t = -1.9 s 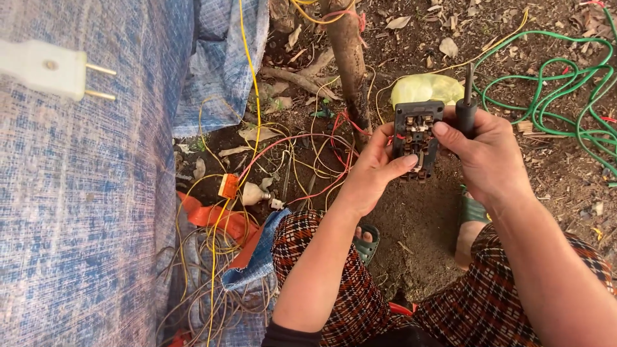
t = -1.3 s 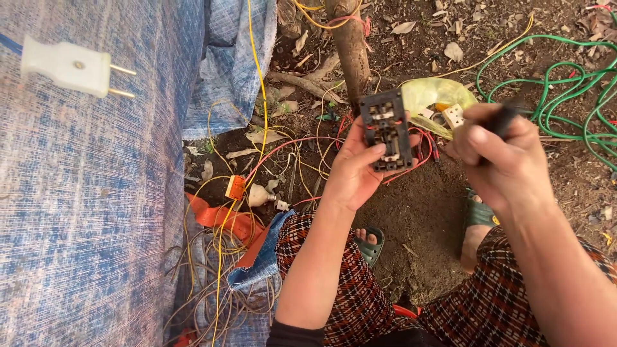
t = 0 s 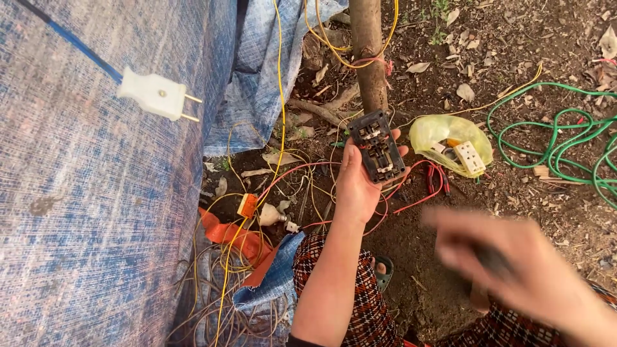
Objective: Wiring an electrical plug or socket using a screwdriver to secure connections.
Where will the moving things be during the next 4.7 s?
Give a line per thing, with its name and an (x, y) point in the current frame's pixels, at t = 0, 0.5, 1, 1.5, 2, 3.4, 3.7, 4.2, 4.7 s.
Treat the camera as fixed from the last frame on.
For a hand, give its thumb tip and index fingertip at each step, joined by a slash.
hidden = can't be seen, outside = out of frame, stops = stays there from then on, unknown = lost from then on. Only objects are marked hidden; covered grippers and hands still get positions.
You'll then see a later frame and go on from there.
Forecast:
black open electrical socket: (376, 147) (380, 146) (389, 146) (392, 145) (391, 148) (389, 149) (390, 149) (391, 150) (395, 151)
black-handled screwdriver: (487, 256) (450, 175) (448, 173) (439, 176) (433, 177) (446, 173) (448, 173) (450, 170) (452, 167)
left hand: (352, 146)/(368, 124) (359, 144)/(371, 123) (379, 146)/(387, 130) (380, 146)/(388, 131) (377, 146)/(388, 131) (371, 148)/(378, 129) (369, 147)/(379, 131) (373, 145)/(389, 132) (381, 149)/(391, 136)
right hand: (470, 226)/(458, 187) (451, 187)/(444, 157) (447, 183)/(450, 156) (439, 185)/(443, 163) (435, 187)/(439, 162) (449, 183)/(452, 160) (448, 182)/(452, 159) (451, 179)/(457, 156) (452, 177)/(460, 154)

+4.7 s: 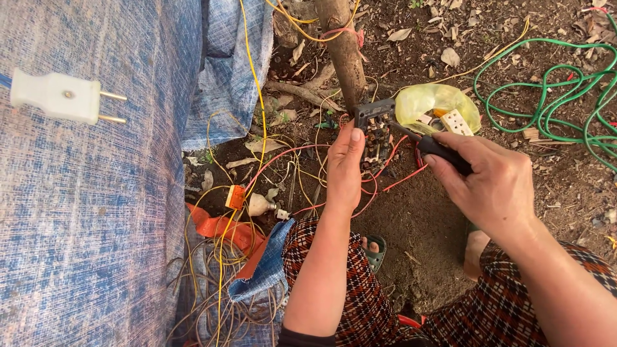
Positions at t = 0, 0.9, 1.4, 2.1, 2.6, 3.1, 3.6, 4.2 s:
black open electrical socket: (375, 133) (375, 143) (374, 141) (358, 123) (359, 120) (366, 119) stops
black-handled screwdriver: (434, 147) (434, 145) (430, 147) (406, 149) (398, 163) (401, 162) (402, 157) (407, 154)
left hand: (359, 133)/(371, 117) (367, 134)/(373, 114) (380, 147)/(370, 112) (379, 138)/(351, 108) (380, 134)/(349, 97) (371, 139)/(359, 96) (380, 124)/(358, 91) (382, 126)/(368, 99)
right hand: (435, 158)/(442, 133) (439, 155)/(442, 129) (438, 155)/(438, 139) (418, 167)/(406, 142) (406, 168)/(389, 150) (409, 164)/(394, 144) (410, 166)/(402, 142) (413, 161)/(407, 140)

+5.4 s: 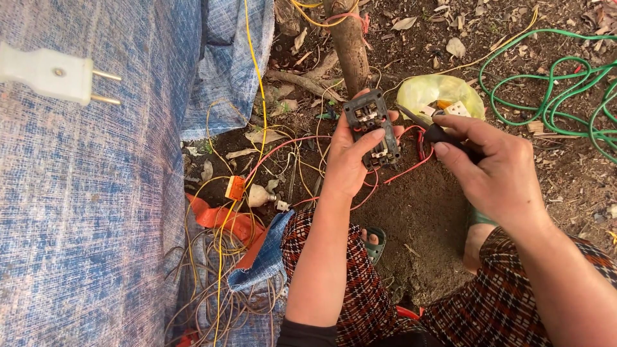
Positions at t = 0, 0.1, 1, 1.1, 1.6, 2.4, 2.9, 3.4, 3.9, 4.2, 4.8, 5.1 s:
black-handled screwdriver: (441, 135) (441, 134) (431, 148) (430, 149) (429, 148) (422, 156) (419, 160) (421, 163) (425, 157) stops
left hand: (383, 134)/(367, 92) (382, 140)/(365, 92) (370, 151)/(362, 97) (370, 148)/(362, 97) (361, 124)/(358, 93) (353, 124)/(370, 111) (366, 129)/(379, 114) (372, 134)/(379, 113) (361, 121)/(382, 123) (362, 124)/(378, 127) (364, 120)/(375, 101) (366, 119)/(378, 104)
right hand: (441, 151)/(441, 116) (443, 150)/(443, 115) (436, 163)/(431, 133) (435, 164)/(429, 133) (434, 162)/(429, 131) (426, 170)/(421, 144) (429, 172)/(419, 155) (426, 175)/(418, 153) (431, 168)/(423, 147) stops

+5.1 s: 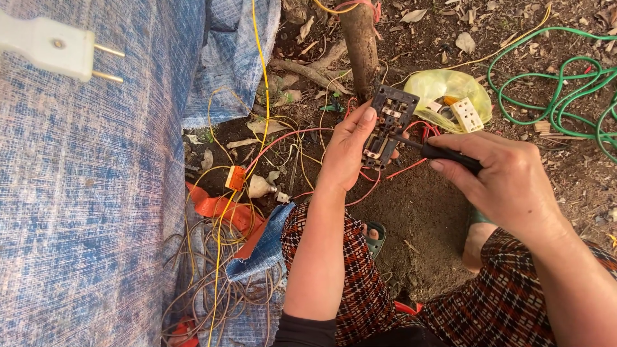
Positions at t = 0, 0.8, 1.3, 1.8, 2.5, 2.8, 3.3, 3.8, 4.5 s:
black open electrical socket: (389, 126) (370, 116) (379, 120) (381, 120) (379, 119) (379, 119) (377, 118) stops
black-handled screwdriver: (437, 152) (427, 155) (425, 152) (422, 157) (424, 154) (426, 153) (429, 152) (425, 158) (424, 160)
left hand: (374, 112)/(386, 98) (352, 104)/(369, 92) (366, 108)/(383, 100) (367, 109)/(378, 92) (366, 108)/(381, 100) (367, 108)/(381, 100) (364, 107)/(379, 99) (363, 106)/(376, 95) (361, 107)/(375, 95)
right hand: (442, 165)/(437, 140) (434, 165)/(427, 145) (431, 163)/(428, 141) (431, 167)/(425, 150) (429, 165)/(427, 144) (431, 164)/(429, 143) (434, 164)/(431, 141) (433, 171)/(429, 151) (433, 172)/(428, 152)

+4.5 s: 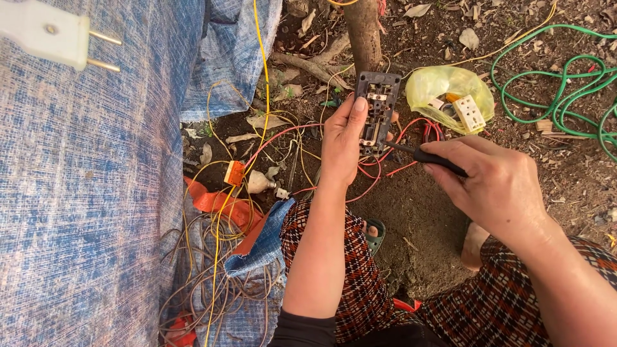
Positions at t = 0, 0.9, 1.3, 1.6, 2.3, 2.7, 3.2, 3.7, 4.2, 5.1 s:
black open electrical socket: (375, 113) (375, 111) (375, 112) (374, 111) (372, 110) (367, 104) (366, 103) (366, 104) (370, 109) (374, 110)
black-handled screwdriver: (427, 157) (438, 143) (438, 143) (437, 143) (436, 143) (437, 143) (434, 143) (433, 143) (433, 144) (422, 148)
left hand: (363, 103)/(377, 90) (357, 99)/(378, 89) (358, 100)/(378, 88) (358, 99)/(380, 89) (357, 98)/(374, 83) (349, 100)/(356, 80) (341, 100)/(351, 84) (337, 98)/(354, 81) (336, 97)/(367, 77) (352, 100)/(373, 82)
right hand: (436, 170)/(431, 150) (442, 155)/(442, 131) (442, 154)/(441, 131) (442, 153)/(440, 131) (440, 155)/(440, 131) (440, 154)/(439, 130) (438, 155)/(437, 132) (437, 154)/(437, 131) (438, 153)/(436, 131) (427, 156)/(425, 136)

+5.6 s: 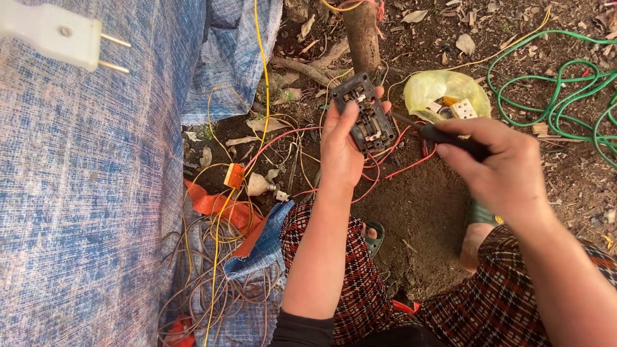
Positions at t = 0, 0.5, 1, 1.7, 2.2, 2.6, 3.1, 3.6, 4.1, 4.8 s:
black open electrical socket: (363, 113) (370, 111) (385, 117) (387, 117) (386, 116) (379, 112) stops
black-handled screwdriver: (439, 135) (463, 116) (474, 118) (471, 120) (460, 125) (441, 129) (439, 129) (438, 127) (430, 138) (427, 136)
left hand: (355, 106)/(358, 85) (370, 130)/(360, 86) (386, 134)/(384, 91) (388, 135)/(386, 95) (391, 133)/(386, 96) (387, 131)/(379, 92) (383, 131)/(375, 92) stops
right hand: (446, 149)/(441, 127) (474, 135)/(480, 111) (498, 126)/(512, 109) (487, 131)/(502, 114) (470, 138)/(482, 122) (446, 155)/(453, 138) (446, 144)/(462, 122) (445, 140)/(465, 125) (436, 150)/(453, 131) (436, 152)/(450, 133)

